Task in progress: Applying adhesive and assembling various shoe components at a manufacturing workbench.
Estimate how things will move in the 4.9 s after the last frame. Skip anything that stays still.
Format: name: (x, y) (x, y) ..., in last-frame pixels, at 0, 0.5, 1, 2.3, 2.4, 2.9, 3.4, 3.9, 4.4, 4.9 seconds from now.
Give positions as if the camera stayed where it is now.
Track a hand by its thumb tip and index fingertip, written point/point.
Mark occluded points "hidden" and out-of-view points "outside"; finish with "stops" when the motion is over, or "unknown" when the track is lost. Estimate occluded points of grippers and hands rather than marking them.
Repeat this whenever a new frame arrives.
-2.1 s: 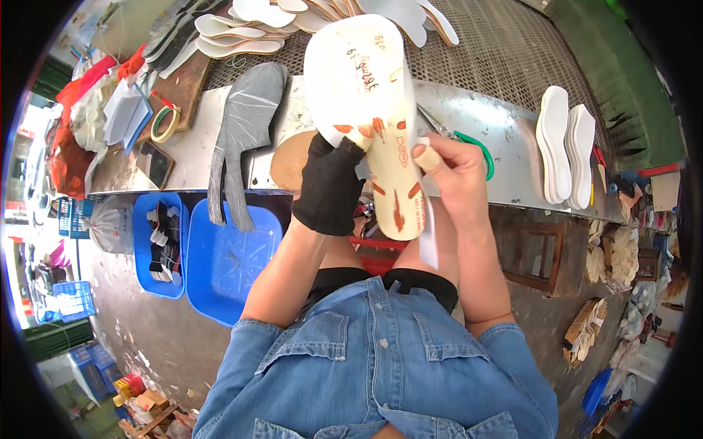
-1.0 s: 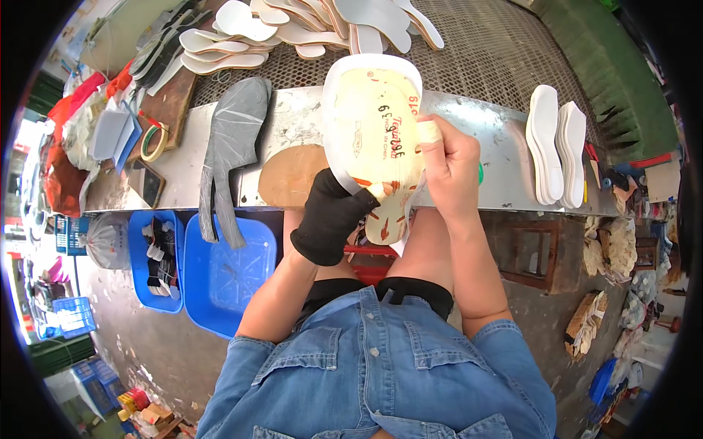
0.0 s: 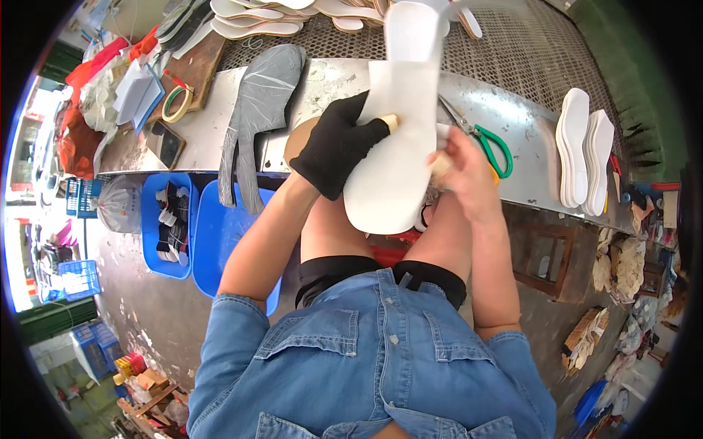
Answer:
white-covered insole with printed cream underside: (400, 126) (397, 153) (365, 170) (370, 87) (361, 77) (394, 109) (417, 120) (412, 115) (423, 120) (425, 129)
left hand: (395, 120)/(397, 113) (407, 139)/(407, 116) (384, 149)/(383, 88) (378, 85)/(396, 79) (358, 69)/(374, 63) (386, 93)/(411, 102) (405, 118)/(415, 124) (405, 120)/(413, 116) (405, 130)/(417, 129) (406, 130)/(425, 124)
right hand: (424, 155)/(426, 133) (418, 144)/(421, 155) (486, 128)/(479, 115) (461, 146)/(473, 135) (450, 156)/(457, 144) (464, 159)/(466, 141) (440, 153)/(438, 135) (438, 191)/(446, 167) (419, 186)/(431, 163) (429, 177)/(413, 121)

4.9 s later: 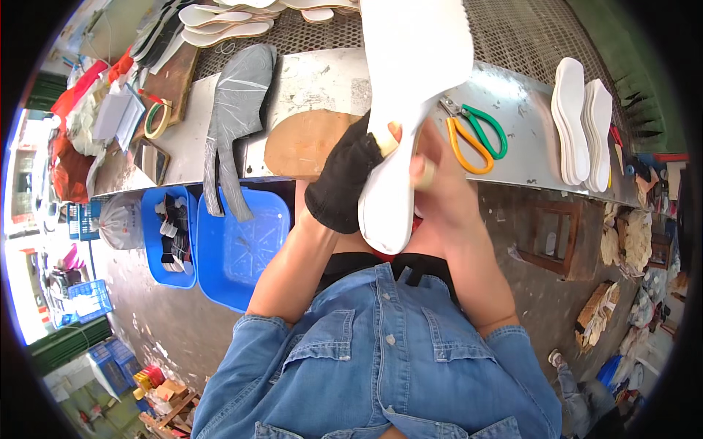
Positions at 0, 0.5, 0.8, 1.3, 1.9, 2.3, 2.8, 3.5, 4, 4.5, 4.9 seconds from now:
white-covered insole with printed cream underside: (404, 115) (385, 92) (366, 89) (396, 99) (366, 91) (368, 84) (321, 58) (336, 50) (374, 73) (410, 96) (357, 80)
left hand: (382, 119)/(406, 110) (357, 95)/(382, 88) (372, 103)/(375, 92) (416, 141)/(416, 114) (356, 116)/(380, 111) (362, 106)/(377, 103) (312, 55)/(330, 53) (325, 49)/(340, 44) (365, 67)/(395, 76) (391, 96)/(412, 112) (343, 74)/(368, 82)
right hand: (409, 170)/(392, 108) (391, 157)/(402, 142) (426, 133)/(419, 124) (417, 133)/(431, 130) (406, 184)/(394, 165) (410, 163)/(411, 150) (454, 159)/(466, 152) (446, 187)/(447, 177) (433, 151)/(437, 134) (467, 112)/(467, 105) (434, 167)/(437, 152)

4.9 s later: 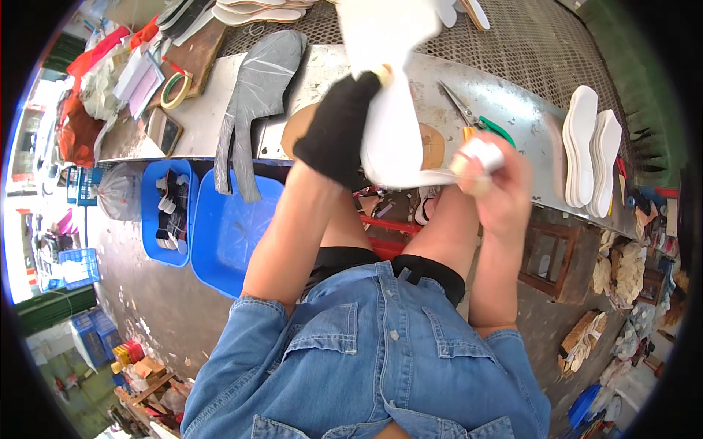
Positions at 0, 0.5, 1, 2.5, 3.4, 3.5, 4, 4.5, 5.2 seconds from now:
white-covered insole with printed cream underside: (390, 77) (435, 87) (441, 82) (396, 72) (328, 136) (324, 144) (287, 151) (266, 198) (248, 213)
scissors with green and yellow handles: (471, 122) (471, 122) (471, 122) (471, 122) (471, 122) (471, 122) (474, 125) (405, 237) (445, 190)
left hand: (378, 69)/(398, 81) (419, 84)/(430, 87) (428, 84)/(435, 91) (422, 120)/(423, 98) (426, 171)/(403, 97) (425, 174)/(395, 101) (348, 190)/(345, 131) (298, 240)/(314, 186) (314, 267)/(311, 202)
right hand: (452, 168)/(455, 155) (449, 147)/(452, 136) (449, 153)/(458, 134) (422, 137)/(442, 142) (461, 130)/(448, 124) (447, 136)/(435, 129) (494, 151)/(501, 133) (418, 257)/(435, 229) (452, 206)/(467, 191)

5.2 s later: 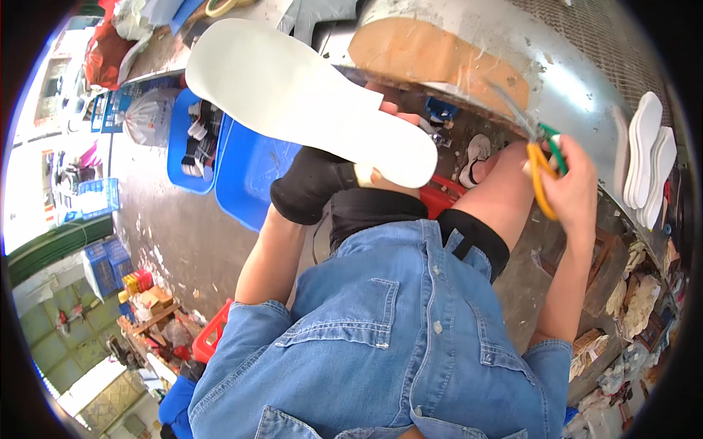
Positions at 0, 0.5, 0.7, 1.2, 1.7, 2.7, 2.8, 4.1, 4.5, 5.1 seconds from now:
white-covered insole with printed cream underside: (310, 101) (435, 6) (456, 19) (512, 59) (505, 41) (560, 84) (562, 83) (580, 88) (544, 69) (556, 90)
scissors with green and yellow handles: (535, 137) (614, 102) stops
left hand: (386, 182)/(391, 105) (482, 72)/(476, 51) (460, 34)/(462, 30) (496, 71)/(505, 62) (492, 68)/(495, 52) (558, 96)/(545, 88) (561, 97)/(548, 85) (567, 117)/(552, 99) (533, 63)/(533, 32) (534, 64)/(541, 62)
right hand: (535, 159)/(553, 147) (531, 86)/(531, 77) (516, 114)/(516, 90) (525, 97)/(517, 92) (517, 105)/(505, 99) (581, 64)/(559, 42) (583, 63)/(562, 40) (606, 85)/(573, 56) (571, 78)/(559, 54) (576, 81)/(557, 57)

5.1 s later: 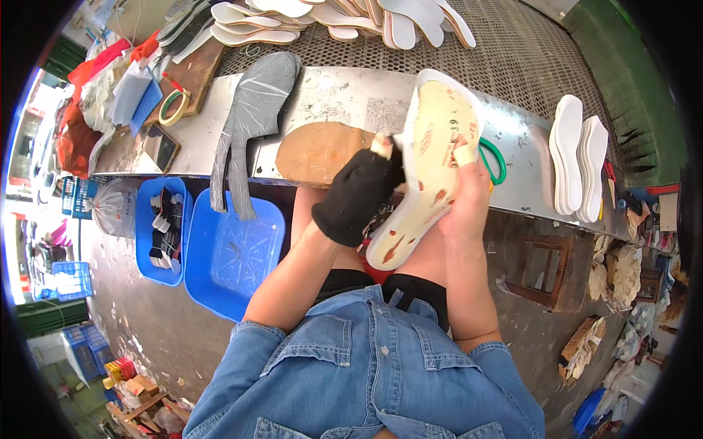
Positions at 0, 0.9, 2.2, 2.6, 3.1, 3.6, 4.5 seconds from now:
white-covered insole with printed cream underside: (434, 167) (437, 153) (390, 102) (578, 142) (550, 129) hidden hidden
scissors with green and yellow handles: (491, 157) (491, 157) (491, 157) (489, 148) (447, 115) (414, 99) (422, 102)
stack of white insoles: (567, 153) (567, 153) (567, 153) (567, 153) (552, 139) (597, 157) (558, 139)
stack of white insoles: (592, 168) (592, 168) (592, 168) (592, 168) (592, 168) (592, 168) (573, 147)
left hand: (404, 158)/(417, 147) (418, 193)/(421, 175) (420, 145)/(426, 130) (464, 198)/(478, 172) (451, 153)/(469, 138) (413, 150)/(413, 126) (241, 52)/(235, 53)
right hand: (455, 148)/(437, 130) (475, 117)/(451, 110) (438, 196)/(454, 158) (564, 183)/(582, 172) (550, 168)/(566, 164) (606, 180)/(601, 173) (564, 169)/(587, 158)

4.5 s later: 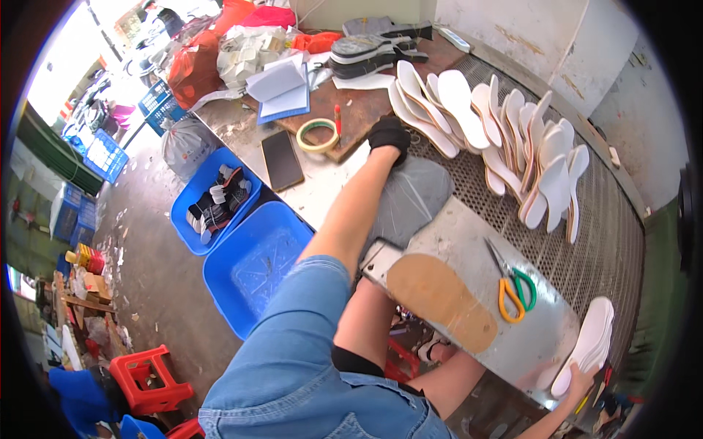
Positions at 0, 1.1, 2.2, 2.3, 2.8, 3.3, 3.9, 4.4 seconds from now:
white-covered insole with printed cream underside: hidden hidden (449, 301) (417, 301) (332, 405) hidden hidden hidden
stack of white insoles: (587, 344) (455, 267) (446, 307) (427, 307) (334, 406) (253, 308) (318, 269) (310, 260)
stack of white insoles: (593, 353) (449, 299) (464, 338) (461, 334) (330, 331) (266, 320) (330, 273) (320, 261)
left hand: (405, 131)/(397, 126) (475, 184)/(479, 170) (450, 336)/(483, 278) (421, 331)/(451, 281) (346, 407)/(363, 351) (241, 304)/(255, 297) (308, 268)/(320, 270) (303, 275)/(308, 277)
right hand: (576, 368)/(598, 364) (486, 325)/(503, 267) (514, 297)/(503, 280) (499, 313)/(491, 293) (407, 400)/(396, 382) (299, 358)/(294, 342) (419, 370)/(422, 363) (388, 375)/(389, 363)

